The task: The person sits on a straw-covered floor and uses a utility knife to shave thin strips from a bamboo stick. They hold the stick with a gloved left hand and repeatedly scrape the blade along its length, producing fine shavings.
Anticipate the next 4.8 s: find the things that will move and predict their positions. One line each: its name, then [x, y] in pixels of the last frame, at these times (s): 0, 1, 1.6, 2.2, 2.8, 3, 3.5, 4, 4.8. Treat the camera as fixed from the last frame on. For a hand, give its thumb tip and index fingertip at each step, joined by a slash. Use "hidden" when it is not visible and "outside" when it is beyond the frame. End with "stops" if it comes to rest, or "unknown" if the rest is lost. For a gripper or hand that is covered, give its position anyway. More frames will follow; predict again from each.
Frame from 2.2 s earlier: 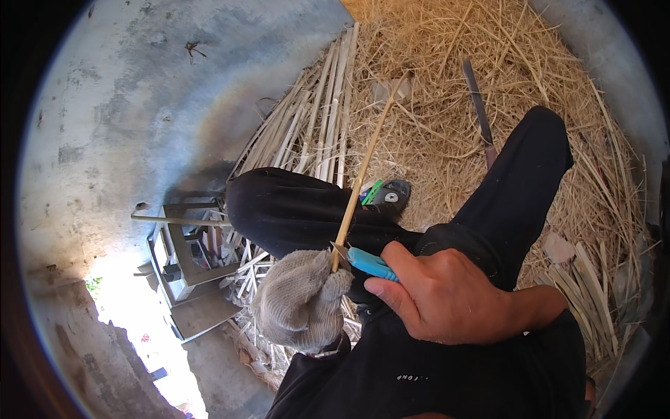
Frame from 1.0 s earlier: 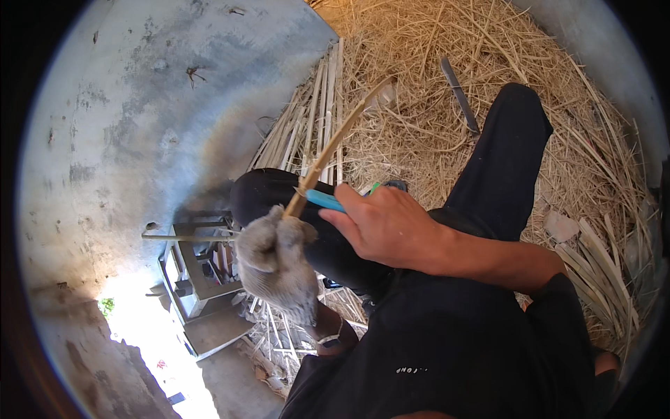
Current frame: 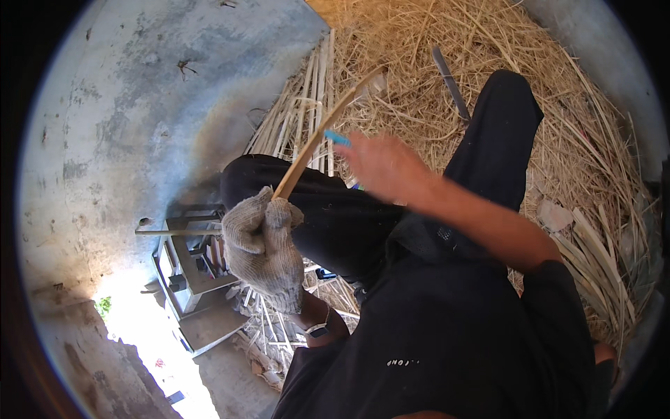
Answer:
thin bamboo stick: [317, 137] [318, 119] [305, 127] [320, 99] [291, 148] [295, 162] [282, 169] [288, 168] [263, 172]
blue utility knife: [340, 140] [318, 166] [309, 153] [350, 140] [341, 175] [315, 187] [311, 182] [350, 130] [343, 123]
left hand: [279, 202]/[264, 202] [269, 198]/[261, 181] [251, 192]/[249, 175] [227, 179]/[258, 171] [163, 318]/[199, 297] [204, 270]/[213, 282] [256, 247]/[239, 277] [261, 229]/[234, 277] [160, 270]/[196, 278]
right hand: [337, 163]/[356, 163] [324, 170]/[345, 167] [318, 163]/[333, 156] [349, 147]/[362, 149] [336, 191]/[352, 184] [320, 201]/[341, 192] [322, 185]/[345, 177] [349, 144]/[367, 140] [345, 131]/[362, 126]

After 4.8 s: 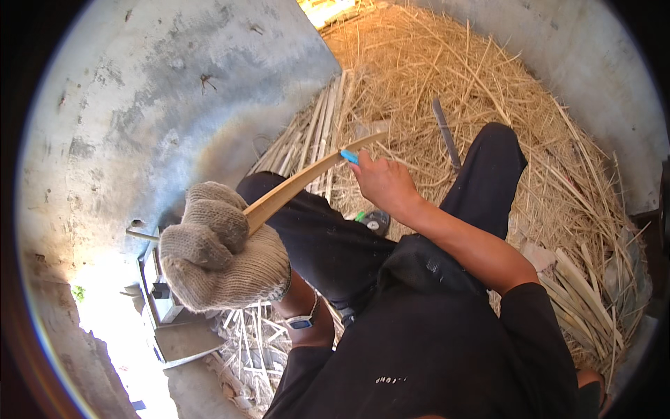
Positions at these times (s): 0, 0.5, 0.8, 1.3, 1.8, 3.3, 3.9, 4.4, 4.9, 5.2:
thin bamboo stick: [307, 176] [301, 178] [301, 176] [317, 167] [308, 175] [311, 187] [324, 179] [325, 180] [325, 189] [325, 191]
blue utility knife: [352, 158] [374, 165] [377, 174] [353, 155] [344, 155] [326, 199] [339, 190] [336, 187] [332, 182] [339, 172]
left hand: [198, 238]/[223, 257] [164, 229]/[201, 250] [163, 229]/[202, 241] [188, 235]/[221, 249] [176, 229]/[212, 244] [238, 272]/[251, 265] [249, 271]/[254, 254] [248, 266]/[250, 242] [243, 260]/[243, 228] [238, 275]/[235, 232]
right hand: [354, 165]/[369, 163] [374, 171]/[376, 178] [376, 175]/[379, 185] [365, 164]/[369, 158] [345, 165]/[354, 161] [327, 225]/[342, 217] [338, 216]/[352, 210] [335, 207]/[349, 200] [349, 190]/[358, 187] [350, 183]/[361, 180]

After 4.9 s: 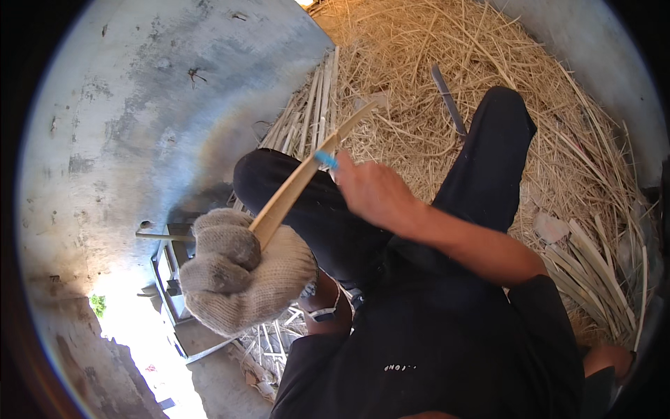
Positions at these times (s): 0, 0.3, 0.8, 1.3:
thin bamboo stick: [305, 173] [305, 175] [304, 144] [300, 128]
blue utility knife: [329, 160] [335, 149] [410, 127] [409, 135]
left hand: [222, 261]/[224, 224] [218, 276]/[215, 230] [220, 221]/[220, 173] [226, 179]/[217, 175]
right hand: [347, 168]/[357, 163] [347, 160]/[360, 155] [402, 135]/[412, 143] [402, 142]/[409, 149]

